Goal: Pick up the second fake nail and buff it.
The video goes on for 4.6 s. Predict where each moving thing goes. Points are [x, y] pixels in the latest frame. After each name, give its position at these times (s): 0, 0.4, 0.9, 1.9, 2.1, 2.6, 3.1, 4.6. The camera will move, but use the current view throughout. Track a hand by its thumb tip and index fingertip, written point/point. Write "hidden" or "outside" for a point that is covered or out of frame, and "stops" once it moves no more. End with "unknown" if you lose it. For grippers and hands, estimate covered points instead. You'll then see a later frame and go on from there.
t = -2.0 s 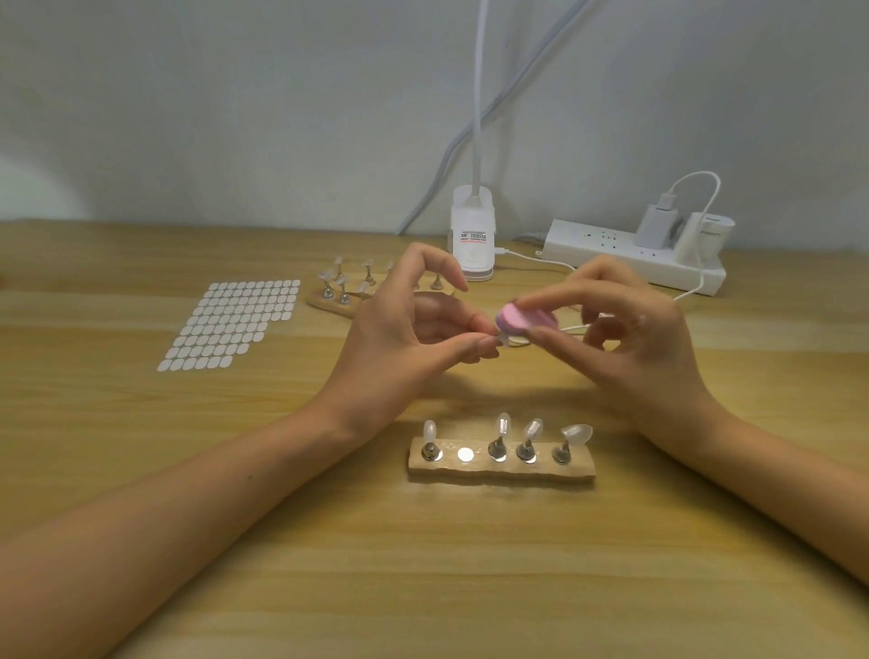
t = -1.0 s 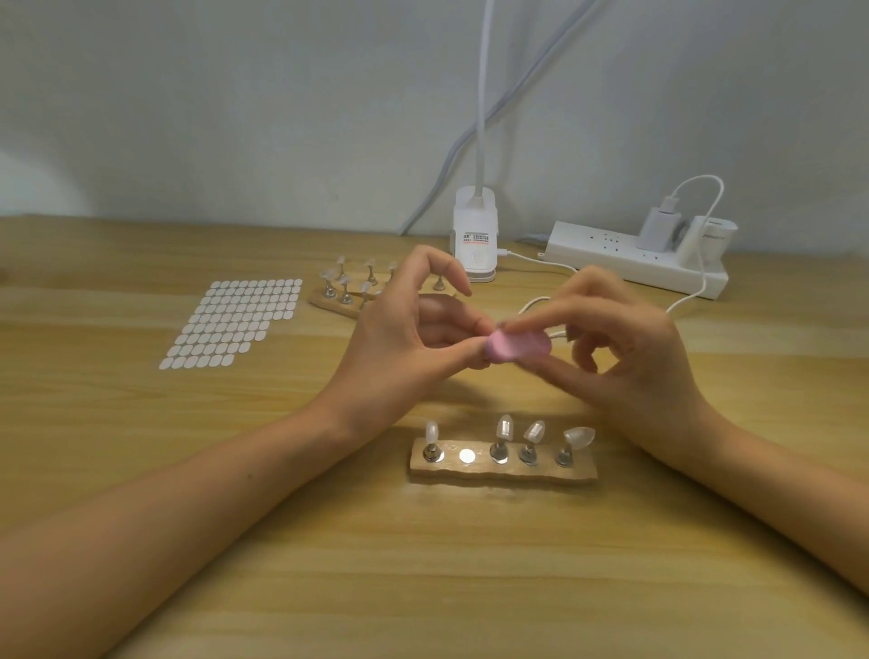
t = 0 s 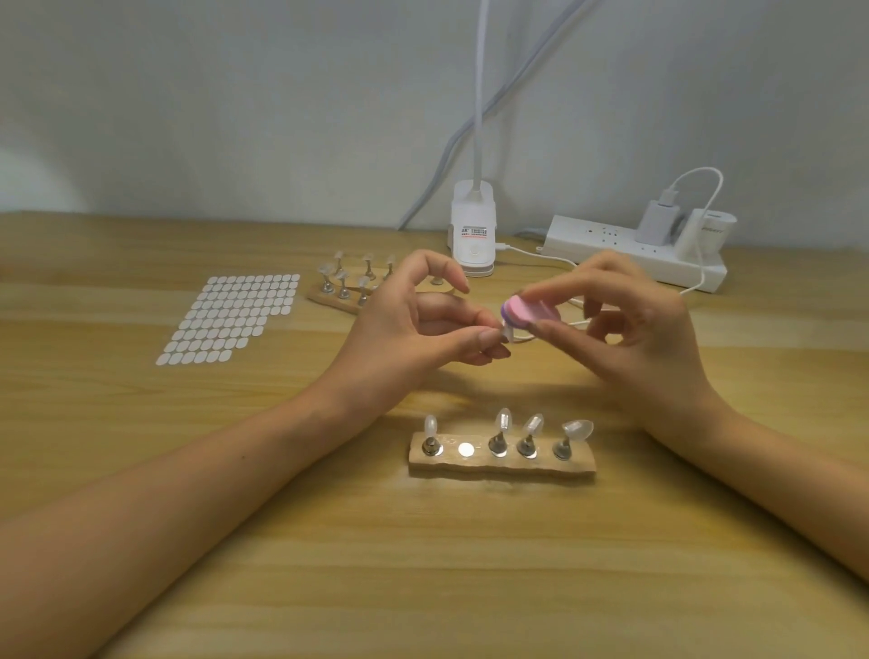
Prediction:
pink and purple nail buffer: [528, 312] [519, 328] [530, 313] [516, 345] [523, 331] [541, 297] [534, 309] [509, 353]
clear fake nail on metal peg: [508, 333] [508, 334] [508, 335] hidden hidden [510, 330] [488, 329] hidden
right hand: [526, 326]/[520, 297] [522, 335]/[516, 305] [526, 328]/[520, 298] [518, 344]/[512, 313] [518, 338]/[515, 308] [545, 306]/[541, 290] [537, 318]/[532, 294] [516, 348]/[502, 321]

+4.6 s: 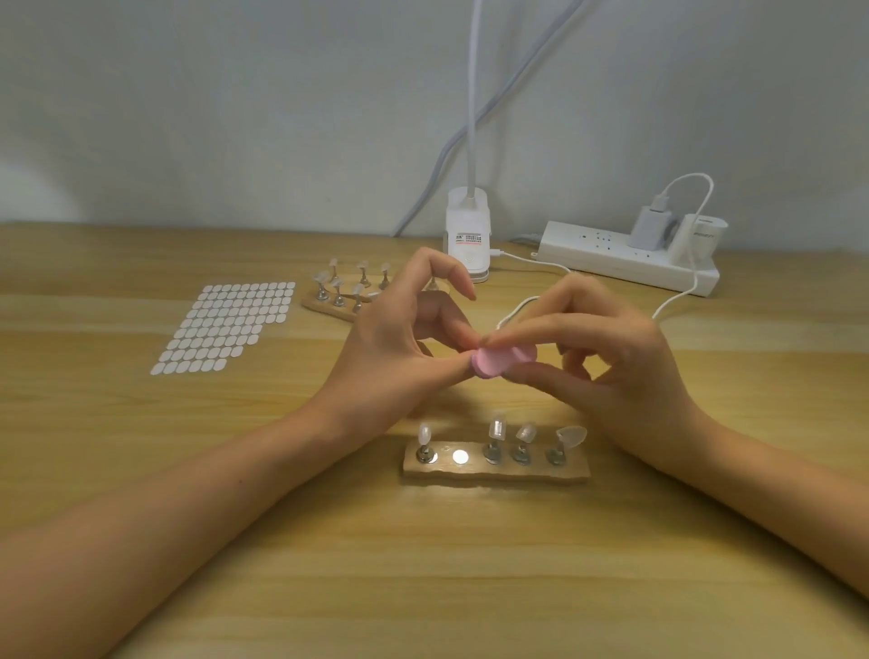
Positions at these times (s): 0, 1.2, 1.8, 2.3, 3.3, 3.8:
pink and purple nail buffer: [502, 359] [514, 327] [503, 353] [515, 325] [504, 352] [524, 316]
right hand: [509, 354]/[495, 327] [515, 340]/[506, 311] [508, 352]/[497, 326] [515, 336]/[505, 309] [508, 352]/[495, 322] [521, 327]/[516, 298]

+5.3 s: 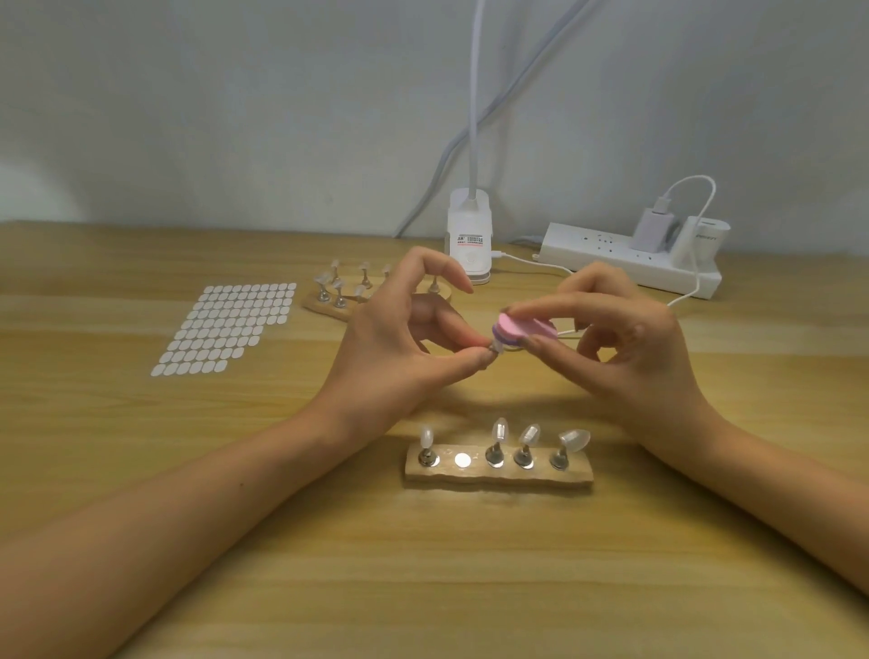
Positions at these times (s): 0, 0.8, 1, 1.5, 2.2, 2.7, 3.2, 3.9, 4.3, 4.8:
pink and purple nail buffer: [521, 329] [509, 336] [507, 344] [480, 230] [167, 247] [471, 212] [566, 316] [528, 303] [532, 338] [514, 358]
clear fake nail on metal peg: [494, 348] [490, 309] [488, 299] [485, 271] [147, 288] [447, 247] [540, 348] [481, 348] [503, 362] [496, 377]
wooden holder with nail pegs: hidden hidden hidden outside outside [185, 343] [446, 352] [392, 347] [354, 342] [354, 342]
left hand: [502, 352]/[472, 292] [503, 352]/[476, 295] [504, 353]/[477, 297] [472, 294]/[441, 207] [34, 287]/[21, 180] [183, 350]/[218, 279] [463, 336]/[519, 264] [500, 365]/[484, 330] [506, 373]/[494, 368] [506, 383]/[491, 379]
right hand: [521, 340]/[508, 308] [519, 341]/[505, 314] [514, 338]/[503, 318] [492, 208]/[455, 223] [163, 236]/[155, 260] [468, 191]/[454, 213] [574, 313]/[539, 316] [534, 302]/[508, 298] [532, 344]/[526, 311] [521, 360]/[507, 334]

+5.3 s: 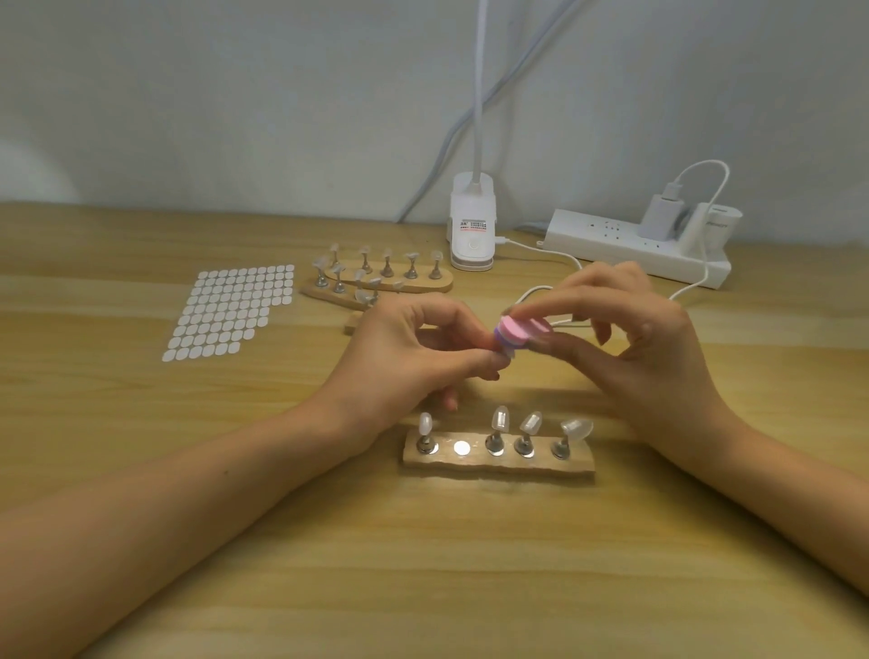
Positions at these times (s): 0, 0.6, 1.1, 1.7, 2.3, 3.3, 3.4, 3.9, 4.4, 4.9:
left hand: [505, 368]/[493, 366] [504, 366]/[491, 364] [500, 370]/[484, 367] [497, 363]/[480, 360] [497, 360]/[483, 360] [502, 350]/[488, 354] [504, 349]/[489, 354] [505, 351]/[491, 353] [502, 355]/[496, 352] [504, 360]/[495, 355]
right hand: [527, 342]/[512, 315] [519, 344]/[508, 319] [517, 336]/[506, 314] [511, 332]/[500, 314] [510, 330]/[497, 313] [510, 332]/[501, 313] [511, 332]/[503, 312] [508, 338]/[500, 316] [513, 326]/[508, 308] [514, 330]/[505, 311]

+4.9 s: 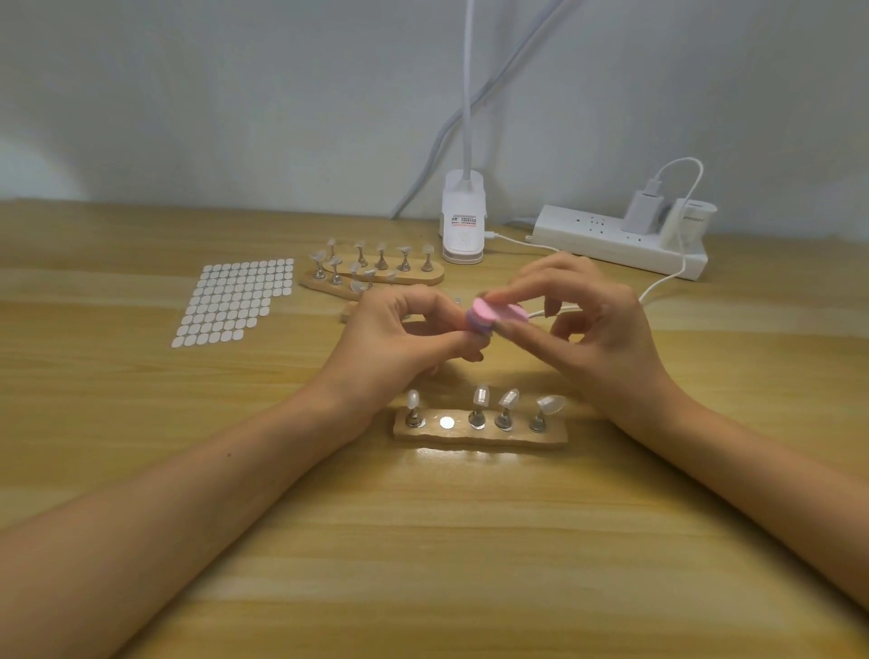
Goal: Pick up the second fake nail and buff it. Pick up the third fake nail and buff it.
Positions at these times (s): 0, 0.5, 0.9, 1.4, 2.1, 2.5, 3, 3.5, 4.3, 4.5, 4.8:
pink and purple nail buffer: [496, 314] [490, 307] [490, 312] [490, 318] [511, 292] [503, 298] [499, 305] stops
clear fake nail on metal peg: [485, 334] [485, 329] [484, 332] [475, 312] [462, 281] [456, 387] [445, 402] stops
clear fake nail on metal peg: [479, 408] [479, 408] [479, 408] [479, 408] [479, 408] [479, 408] [479, 408] [479, 408] [437, 321] [406, 297] [450, 322]
left hand: [487, 344]/[478, 339] [486, 348]/[477, 340] [489, 346]/[476, 341] [489, 347]/[473, 341] [478, 299]/[474, 288] [483, 403]/[477, 393] [464, 410]/[470, 347] [478, 412]/[464, 337] [464, 336]/[452, 240] [434, 320]/[410, 233] [452, 332]/[429, 265]
right hand: [494, 315]/[487, 298] [497, 309]/[485, 296] [495, 311]/[483, 299] [492, 318]/[480, 301] [513, 293]/[507, 274] [510, 301]/[499, 292] [510, 305]/[497, 294] [510, 307]/[494, 294] [508, 300]/[498, 285] [507, 304]/[497, 289] [506, 311]/[496, 296]

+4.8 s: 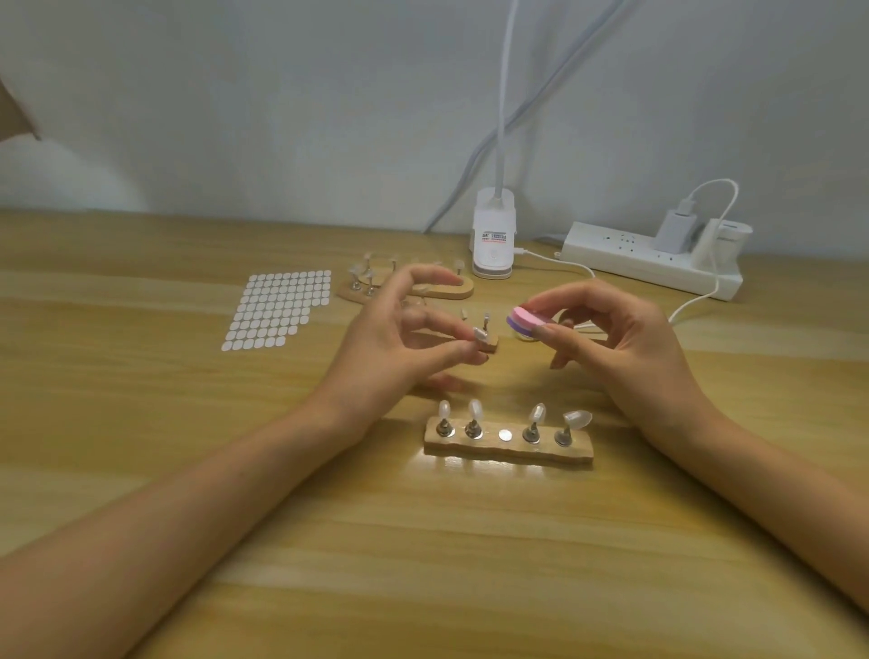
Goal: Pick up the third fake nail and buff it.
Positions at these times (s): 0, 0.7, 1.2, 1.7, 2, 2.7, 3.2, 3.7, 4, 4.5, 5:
pink and purple nail buffer: [527, 322] [508, 342] [514, 334] [506, 353] [509, 339] [512, 337] [512, 338] [509, 345] [507, 344] [514, 333] [516, 331]
clear fake nail on metal peg: [479, 337] [490, 345] [497, 351] [495, 353] [493, 354] [498, 354] [497, 353] stops
left hand: [481, 347]/[461, 283] [492, 356]/[475, 286] [499, 355]/[469, 301] [498, 358]/[470, 306] [496, 358]/[469, 308] [498, 357]/[474, 309] [503, 353]/[471, 311] [504, 354]/[465, 313] [502, 354]/[462, 315] [492, 349]/[457, 314] [495, 348]/[454, 315]
right hand: [534, 329]/[525, 314] [516, 346]/[503, 322] [518, 340]/[509, 319] [512, 352]/[500, 330] [514, 344]/[505, 322] [516, 344]/[507, 325] [515, 343]/[509, 322] [515, 346]/[506, 322] [515, 345]/[503, 322] [520, 340]/[508, 318] [515, 342]/[510, 317]

